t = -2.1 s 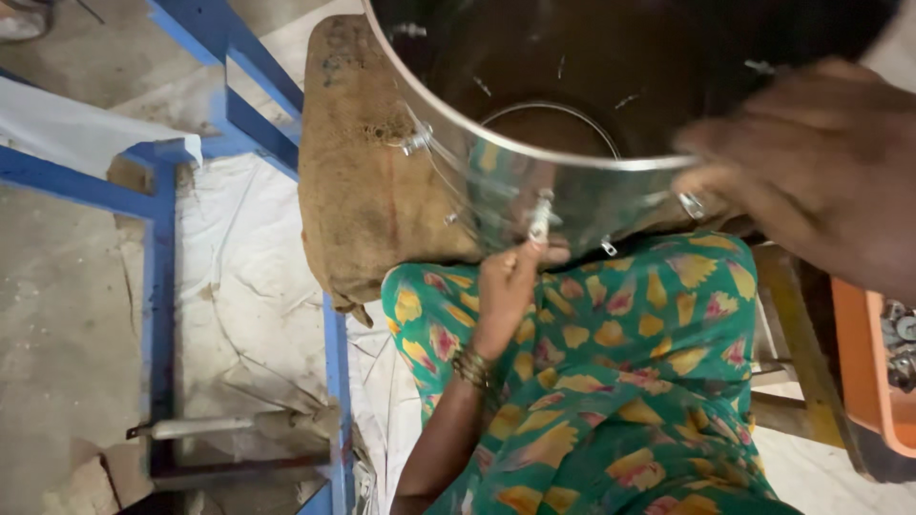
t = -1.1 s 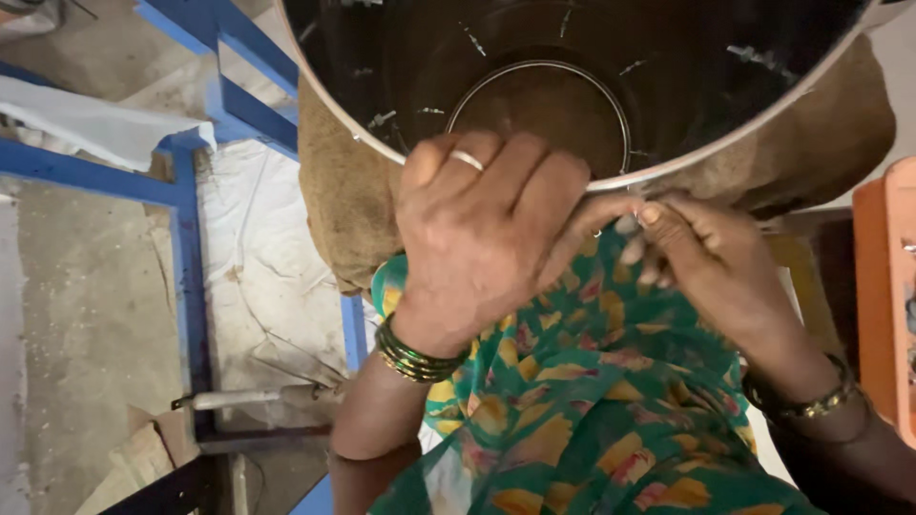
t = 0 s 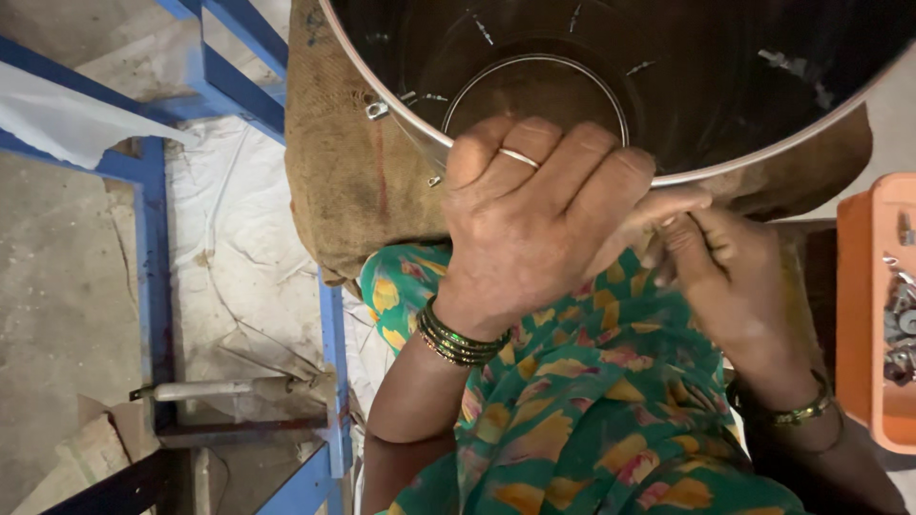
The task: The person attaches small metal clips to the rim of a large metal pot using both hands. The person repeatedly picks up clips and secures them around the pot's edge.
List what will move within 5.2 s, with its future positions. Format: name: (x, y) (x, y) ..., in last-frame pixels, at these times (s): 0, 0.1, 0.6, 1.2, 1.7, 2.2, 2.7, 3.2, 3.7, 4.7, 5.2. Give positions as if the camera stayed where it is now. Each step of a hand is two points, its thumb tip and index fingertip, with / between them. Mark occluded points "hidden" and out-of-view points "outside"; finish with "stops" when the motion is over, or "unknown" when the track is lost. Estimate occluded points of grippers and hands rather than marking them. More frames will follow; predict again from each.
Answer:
large shiny steel pot with clips: (580, 72) (572, 72) (582, 71) (598, 90) (526, 85) (542, 73) (536, 79) stops
left hand: (686, 189)/(632, 163) (684, 190)/(628, 168) (696, 201)/(629, 179) (418, 140)/(397, 151) (723, 225)/(633, 209) (698, 200)/(608, 227) (695, 193)/(600, 230) (690, 204)/(600, 235) (680, 183)/(591, 232) (679, 190)/(587, 227) (699, 194)/(613, 220)
right hand: (679, 225)/(653, 243) (676, 217)/(645, 242) (681, 215)/(650, 239) (533, 294)/(502, 305) (642, 256)/(627, 257) (629, 249)/(619, 278) (610, 246)/(613, 259) (620, 250)/(613, 271) (622, 259)/(628, 261) (608, 259)/(617, 267) (629, 247)/(611, 262)

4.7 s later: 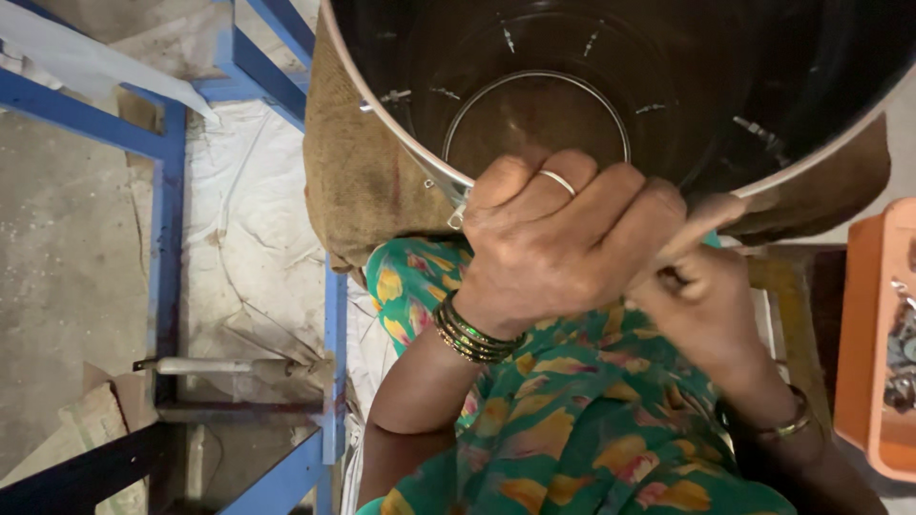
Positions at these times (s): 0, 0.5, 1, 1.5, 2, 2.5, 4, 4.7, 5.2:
large shiny steel pot with clips: (587, 86) (590, 89) (590, 70) (554, 91) (565, 110) (560, 107) (540, 112) (563, 104) (568, 112)
left hand: (715, 199)/(623, 227) (734, 204)/(650, 222) (666, 183)/(576, 217) (524, 186)/(452, 186) (761, 218)/(660, 239) (757, 221)/(673, 231) (751, 226)/(670, 211) (773, 216)/(697, 238) (790, 187)/(739, 211)
right hand: (628, 268)/(636, 276) (650, 257)/(631, 270) (648, 235)/(612, 257) (644, 247)/(631, 233) (665, 263)/(648, 260) (641, 273)/(656, 270) (666, 262)/(660, 272) (642, 304)/(648, 268) (628, 304)/(601, 288)

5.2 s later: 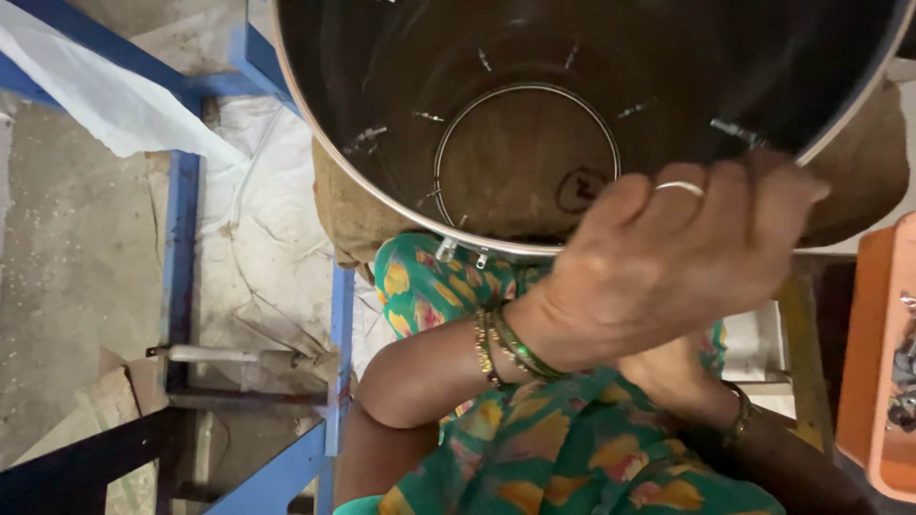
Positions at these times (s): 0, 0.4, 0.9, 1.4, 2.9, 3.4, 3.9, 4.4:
left hand: (773, 171)/(725, 195) (600, 249)/(505, 232) (710, 245)/(656, 218) (709, 224)/(646, 220) (735, 232)/(682, 221) (727, 226)/(661, 219) (731, 248)/(681, 241) (732, 256)/(666, 232)
right hand: (625, 300)/(599, 284) (578, 290)/(557, 285) (628, 283)/(620, 271) (648, 274)/(642, 266) (638, 280)/(633, 266) (639, 283)/(632, 270) (631, 304)/(635, 278) (682, 287)/(626, 269)

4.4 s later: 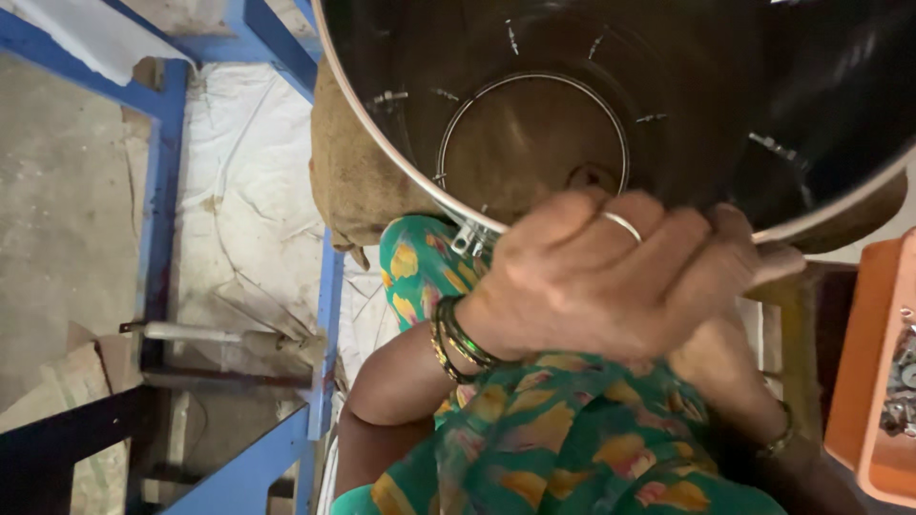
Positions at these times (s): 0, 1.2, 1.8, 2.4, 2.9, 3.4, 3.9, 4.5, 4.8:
large shiny steel pot with clips: (594, 103) (549, 90) (558, 121) (572, 76) (543, 87) (561, 96) (570, 84) (565, 88) (572, 95)
left hand: (761, 260)/(692, 232) (759, 160)/(815, 61) (746, 195)/(764, 134) (670, 262)/(584, 237) (748, 169)/(736, 119) (743, 158)/(728, 162) (597, 269)/(504, 236) (733, 192)/(717, 178) (746, 177)/(716, 184)
right hand: (691, 289)/(634, 268) (750, 234)/(741, 226) (716, 256)/(712, 206) (704, 226)/(660, 250) (688, 231)/(677, 238) (690, 256)/(678, 222) (600, 268)/(570, 296) (697, 248)/(682, 237) (652, 248)/(659, 224)

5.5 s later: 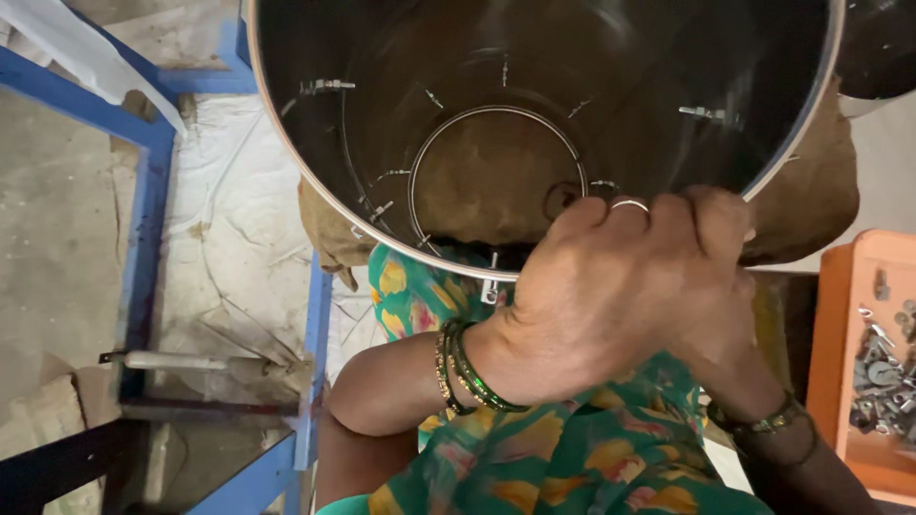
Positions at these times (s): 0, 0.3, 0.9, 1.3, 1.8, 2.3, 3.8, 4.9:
large shiny steel pot with clips: (537, 122) (544, 122) (530, 113) (509, 116) (534, 118) (556, 110) (523, 120) (457, 77)
left hand: (717, 218)/(678, 220) (723, 220)/(686, 214) (675, 266)/(599, 255) (655, 252)/(572, 252) (670, 237)/(649, 246) (736, 240)/(638, 257) (689, 218)/(611, 244) (510, 277)/(418, 283)
right hand: (634, 291)/(657, 248) (650, 246)/(644, 227) (640, 275)/(617, 266) (641, 243)/(648, 230) (631, 266)/(635, 245) (648, 289)/(622, 303) (665, 269)/(636, 270) (536, 282)/(535, 267)

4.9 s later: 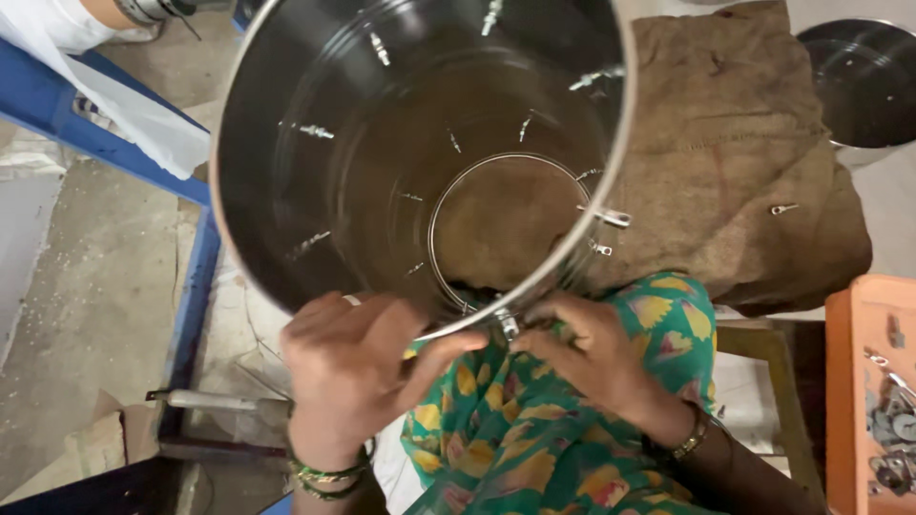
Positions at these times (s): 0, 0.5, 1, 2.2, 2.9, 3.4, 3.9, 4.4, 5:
large shiny steel pot with clips: (437, 169) (320, 213) (301, 271) (564, 131) (522, 150) (493, 191) (479, 180) (492, 206) (510, 213)
left hand: (480, 341)/(400, 348) (258, 414)/(218, 410) (210, 481)/(196, 446) (438, 307)/(480, 307) (492, 352)/(500, 328) (469, 334)/(417, 268) (593, 314)/(510, 309) (565, 330)/(480, 340) (579, 336)/(487, 337)
right hand: (522, 338)/(521, 322) (600, 210)/(600, 213) (535, 152)/(525, 170) (559, 306)/(610, 270) (670, 255)/(660, 248) (663, 281)/(643, 290) (612, 314)/(593, 321) (626, 372)/(603, 406) (574, 374)/(602, 380)

